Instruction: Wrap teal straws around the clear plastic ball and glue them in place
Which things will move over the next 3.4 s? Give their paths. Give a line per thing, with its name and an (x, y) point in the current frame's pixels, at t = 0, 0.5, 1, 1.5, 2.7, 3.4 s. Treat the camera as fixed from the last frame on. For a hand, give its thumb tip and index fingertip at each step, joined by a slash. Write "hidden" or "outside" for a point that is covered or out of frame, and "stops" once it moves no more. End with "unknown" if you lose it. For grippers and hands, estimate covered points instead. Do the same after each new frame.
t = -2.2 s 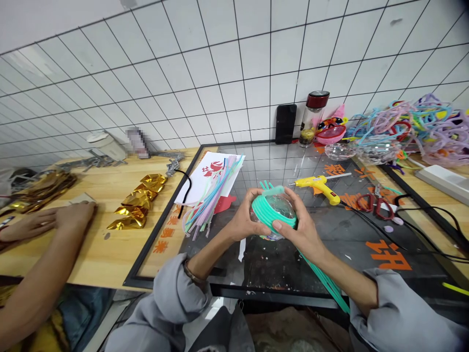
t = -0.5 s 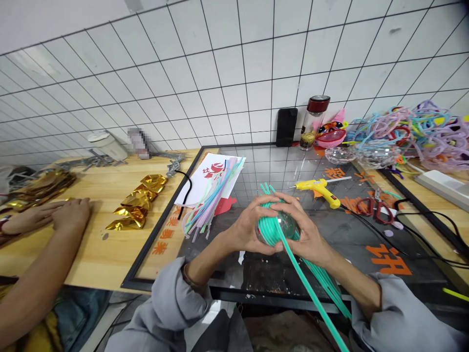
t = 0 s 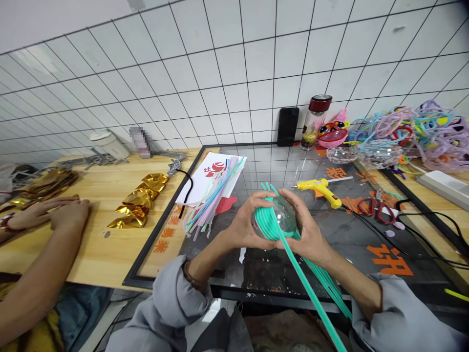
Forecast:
clear plastic ball wrapped with teal straws: (275, 219) (272, 215) stops
left hand: (281, 251)/(274, 208) (277, 242)/(266, 200) (276, 230)/(264, 195) (271, 223)/(262, 193) (256, 206)/(262, 188) (264, 213)/(261, 194)
right hand: (273, 245)/(281, 191) (271, 243)/(275, 196) (268, 242)/(268, 206) (267, 242)/(266, 211) (282, 217)/(282, 191) (282, 218)/(280, 196)

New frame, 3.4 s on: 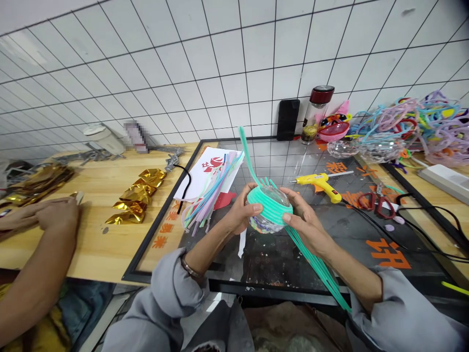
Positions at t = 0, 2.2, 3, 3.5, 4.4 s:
clear plastic ball wrapped with teal straws: (267, 209) (262, 208) (271, 215) (272, 223) (273, 222)
left hand: (263, 208)/(260, 189) (245, 200)/(263, 192) (271, 234)/(268, 198) (271, 251)/(276, 212) (272, 254)/(282, 219)
right hand: (281, 214)/(279, 191) (285, 208)/(277, 192) (276, 227)/(267, 215) (290, 205)/(282, 195) (294, 207)/(273, 200)

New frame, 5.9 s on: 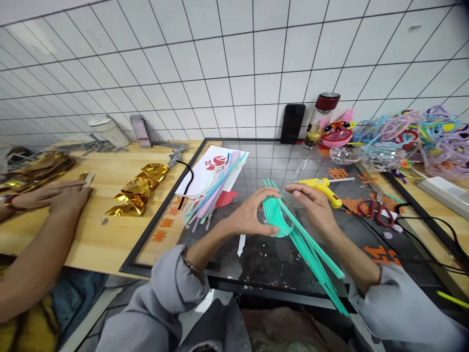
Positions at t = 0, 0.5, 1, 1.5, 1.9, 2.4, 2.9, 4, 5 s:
left hand: (279, 234)/(281, 200) (280, 232)/(283, 198) (277, 232)/(285, 199) (276, 233)/(283, 200) (276, 233)/(283, 198) (275, 235)/(285, 197) (276, 237)/(285, 201) (275, 222)/(273, 194) (278, 223)/(275, 194)
right hand: (292, 191)/(286, 191) (286, 206)/(283, 206) (289, 204)/(289, 203) (288, 207)/(288, 207) (286, 206)/(287, 208) (284, 209)/(284, 210) (282, 207)/(283, 207) (312, 191)/(328, 189) (311, 191)/(323, 192)

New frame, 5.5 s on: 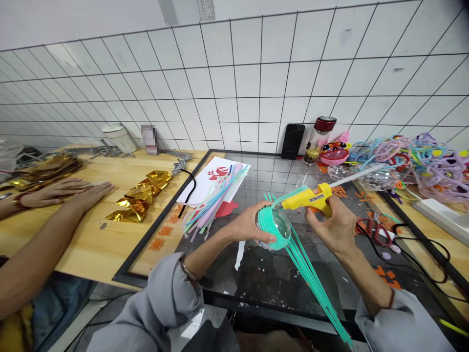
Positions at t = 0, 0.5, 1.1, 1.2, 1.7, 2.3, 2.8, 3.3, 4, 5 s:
right hand: (310, 207)/(320, 210) (310, 207)/(320, 211) (312, 208)/(320, 214) (312, 208)/(320, 213) (313, 208)/(321, 216) (313, 207)/(323, 217) (314, 208)/(324, 218) stops

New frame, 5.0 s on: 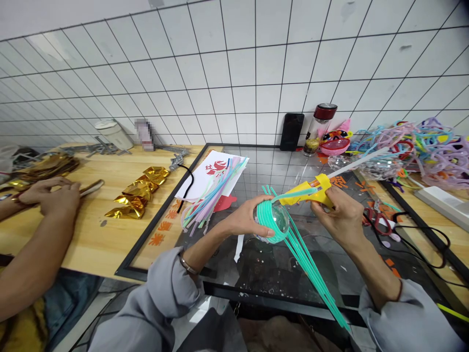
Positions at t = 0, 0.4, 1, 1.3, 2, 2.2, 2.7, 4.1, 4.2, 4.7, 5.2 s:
right hand: (314, 199)/(325, 210) (315, 199)/(326, 211) (316, 199)/(327, 212) (316, 199)/(328, 212) (315, 200)/(326, 209) (310, 201)/(322, 208) (313, 196)/(319, 200) (287, 206)/(282, 206) (287, 207)/(282, 208) (288, 209)/(282, 212) (286, 212)/(279, 214)

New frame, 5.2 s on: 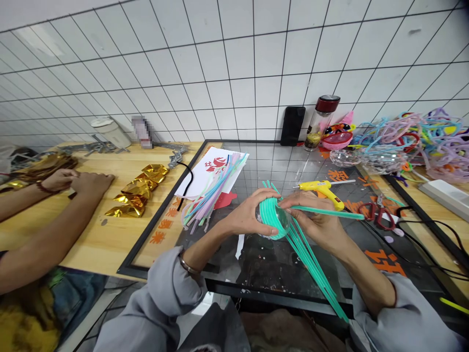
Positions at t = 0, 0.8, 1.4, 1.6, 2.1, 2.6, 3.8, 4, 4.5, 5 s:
left hand: (278, 237)/(283, 199) (280, 236)/(284, 200) (279, 235)/(280, 204) (279, 235)/(279, 205) stops
right hand: (287, 209)/(281, 211) (286, 209)/(281, 212) (287, 209)/(281, 213) (287, 211)/(281, 213) (286, 210)/(280, 213) (285, 210)/(280, 213) (283, 218)/(278, 218) stops

